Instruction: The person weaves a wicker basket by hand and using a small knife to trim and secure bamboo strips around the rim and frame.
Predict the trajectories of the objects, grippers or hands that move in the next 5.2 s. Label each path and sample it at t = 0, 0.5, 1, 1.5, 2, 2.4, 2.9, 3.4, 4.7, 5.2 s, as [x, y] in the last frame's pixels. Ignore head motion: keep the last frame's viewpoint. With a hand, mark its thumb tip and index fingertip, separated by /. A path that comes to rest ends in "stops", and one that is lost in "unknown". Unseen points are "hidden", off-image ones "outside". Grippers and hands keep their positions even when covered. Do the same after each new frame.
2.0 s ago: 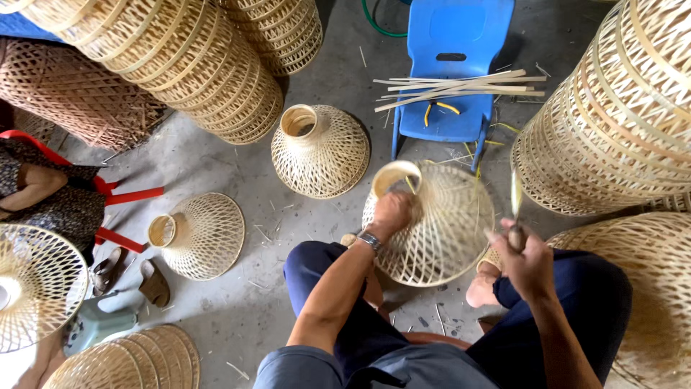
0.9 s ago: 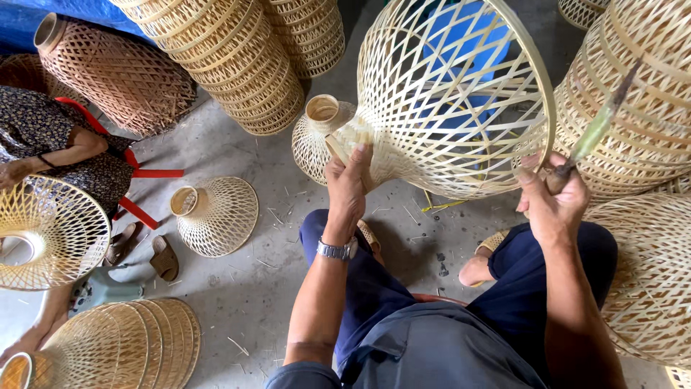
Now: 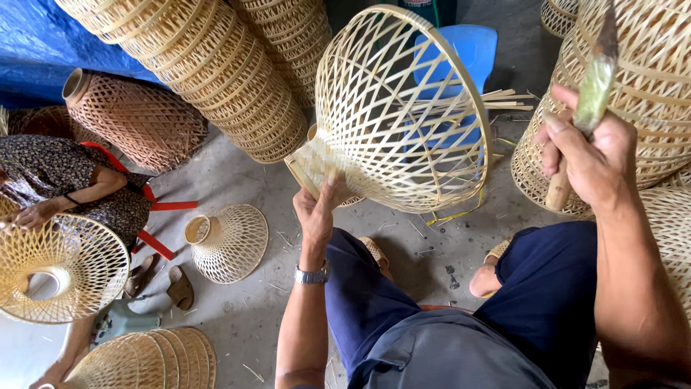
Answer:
woven bamboo funnel-shaped basket: [394, 113] [397, 131] [398, 137] [431, 155] [416, 163] [416, 175] [420, 186] [433, 161] [402, 114] [395, 124]
small knife with wooden handle: [589, 106] [529, 105] [530, 112] [575, 108] [526, 167] [500, 161] [499, 156] [550, 107] [530, 141] [528, 136]
left hand: [330, 183]/[333, 175] [334, 198]/[339, 192] [331, 199]/[337, 197] [349, 188]/[356, 185] [338, 189]/[345, 181] [342, 193]/[349, 185] [343, 198]/[353, 191] [346, 181]/[354, 175] [321, 147]/[324, 138] [310, 143]/[313, 134]
right hand: [557, 121]/[552, 91] [495, 109]/[496, 98] [500, 108]/[502, 119] [539, 107]/[541, 118] [527, 141]/[496, 132] [502, 133]/[474, 84] [484, 142]/[470, 110] [493, 102]/[488, 75] [487, 140]/[492, 136] [479, 149]/[481, 111]

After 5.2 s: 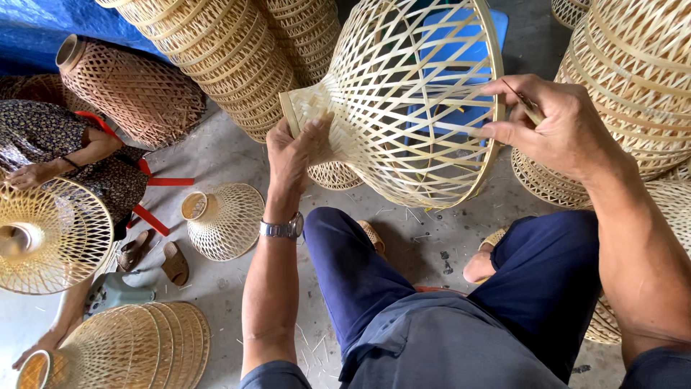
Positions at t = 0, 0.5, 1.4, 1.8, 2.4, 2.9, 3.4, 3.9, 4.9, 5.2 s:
woven bamboo funnel-shaped basket: [402, 103] [406, 96] [397, 87] [400, 89] [398, 95] [399, 100] [374, 87] stops
small knife with wooden handle: [536, 117] [553, 118] [534, 128] [531, 130] [535, 122] [531, 126] [599, 124] [591, 101] [590, 105] [597, 107]
left hand: [315, 120]/[318, 112] [314, 129]/[315, 117] [328, 147]/[323, 136] [331, 151]/[329, 142] [322, 147]/[320, 134] [321, 149]/[320, 137] [301, 144]/[299, 135] stops
right hand: [485, 130]/[489, 90] [499, 122]/[509, 85] [503, 104]/[493, 97] [507, 111]/[497, 112] [491, 122]/[495, 112] [486, 133]/[491, 125] [497, 114]/[503, 69] [480, 107]/[472, 36] [478, 106]/[464, 49] [477, 108]/[463, 67]

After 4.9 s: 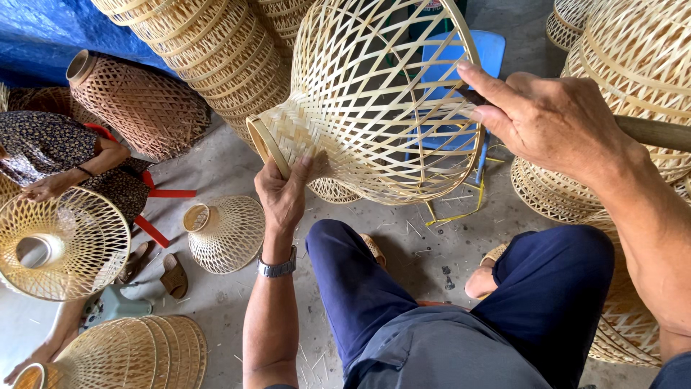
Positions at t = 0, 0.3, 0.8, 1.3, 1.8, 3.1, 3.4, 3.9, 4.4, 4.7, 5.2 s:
woven bamboo funnel-shaped basket: [376, 103] [376, 103] [370, 95] [376, 104] [384, 104] [388, 84] [386, 87] [369, 84] [365, 83] [368, 88] [336, 80]
small knife with wooden handle: [583, 121] [589, 123] [521, 189] [553, 139] [529, 122] [527, 117] [530, 142] [559, 144] [560, 146] [576, 148] [544, 146]
left hand: [308, 158]/[305, 151] [309, 157]/[306, 152] [322, 152]/[319, 155] [305, 168]/[302, 156] [313, 171]/[311, 166] [305, 145]/[311, 140] [304, 142]/[310, 135] [298, 145]/[300, 136] [297, 148]/[300, 137] [300, 148]/[297, 131] [315, 137]/[314, 132]
right hand: [477, 121]/[463, 69] [476, 123]/[462, 85] [416, 203]/[397, 178] [483, 109]/[491, 59] [483, 120]/[482, 107] [484, 107]/[491, 108] [488, 107]/[493, 79] [469, 113]/[485, 55] [461, 115]/[459, 69] [469, 120]/[460, 82] [453, 105]/[452, 76]

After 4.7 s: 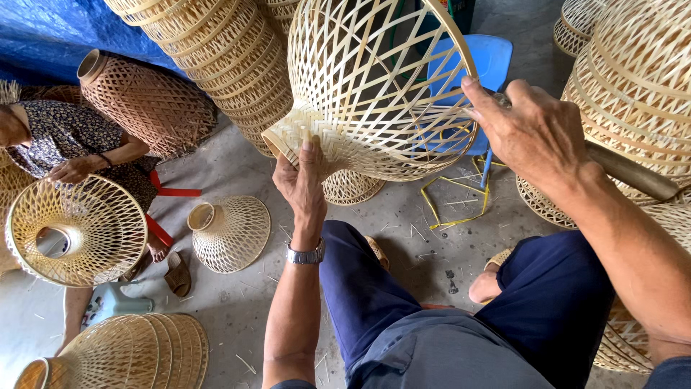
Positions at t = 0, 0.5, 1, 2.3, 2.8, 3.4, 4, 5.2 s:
woven bamboo funnel-shaped basket: [373, 89] [341, 80] [384, 74] [395, 91] [399, 99] [389, 90] [388, 89] [379, 84]
small knife with wooden handle: [578, 149] [547, 147] [498, 206] [559, 122] [555, 96] [519, 116] [529, 130] [523, 128]
left hand: [304, 146]/[301, 130] [319, 136]/[318, 131] [329, 142]/[328, 126] [320, 148]/[320, 133] [315, 153]/[316, 140] [309, 146]/[309, 136] [308, 146]/[311, 138] [306, 152]/[303, 140]
right hand: [472, 121]/[464, 83] [457, 106]/[456, 77] [407, 228]/[383, 202] [518, 96]/[531, 65] [504, 65]/[514, 45] [472, 107]/[469, 88] [488, 107]/[481, 96] [489, 91]/[479, 90]

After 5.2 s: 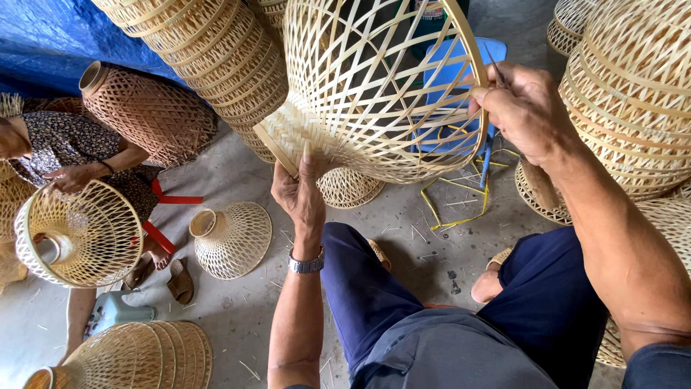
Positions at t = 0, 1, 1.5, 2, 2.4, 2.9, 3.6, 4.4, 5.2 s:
woven bamboo funnel-shaped basket: [376, 89] [388, 110] [387, 114] [390, 116] [390, 119] [382, 102] [399, 107] [401, 97] [386, 94]
small knife with wooden handle: [518, 130] [526, 109] [518, 108] [519, 106] [522, 109] [516, 135] [514, 122] [532, 118] [521, 128]
left hand: [305, 157]/[302, 145] [304, 144]/[306, 137] [298, 139]/[301, 130] [298, 138]/[304, 134] [298, 134]/[305, 131] [305, 111]/[308, 116] [315, 87]/[319, 100] [312, 90]/[313, 97] [303, 123]/[305, 122]
right hand: [484, 94]/[474, 94] [482, 109]/[489, 79] [473, 130]/[473, 104] [475, 132]/[477, 104] [477, 132]/[480, 105] [440, 150]/[444, 114] [438, 136]/[447, 109] [451, 135]/[457, 81] [489, 92]/[481, 85]

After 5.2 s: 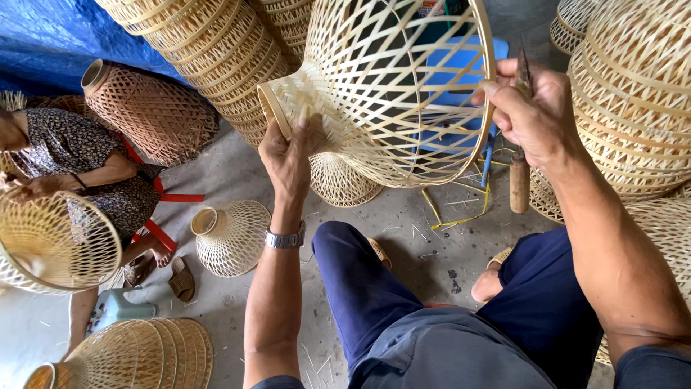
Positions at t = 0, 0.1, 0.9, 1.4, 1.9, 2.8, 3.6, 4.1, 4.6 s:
woven bamboo funnel-shaped basket: [387, 89] [383, 85] [373, 82] [368, 83] [375, 93] [375, 90] [380, 105] stops
small knife with wooden handle: [521, 124] [521, 123] [517, 123] [512, 123] [512, 126] [518, 124] [542, 115] [530, 118] [540, 111]
left hand: [303, 117]/[305, 117] [303, 120]/[306, 112] [304, 136]/[301, 124] [304, 141]/[302, 132] [304, 140]/[304, 127] [310, 142]/[309, 136] [304, 148]/[304, 134] [303, 145]/[303, 132] [302, 139]/[301, 126]
right hand: [490, 88]/[482, 81] [488, 89]/[481, 86] [482, 78]/[474, 81] [481, 87]/[474, 88] [483, 96]/[470, 84] [485, 82]/[476, 80] [462, 107]/[477, 93] [460, 109]/[471, 97] [471, 100]/[479, 90]

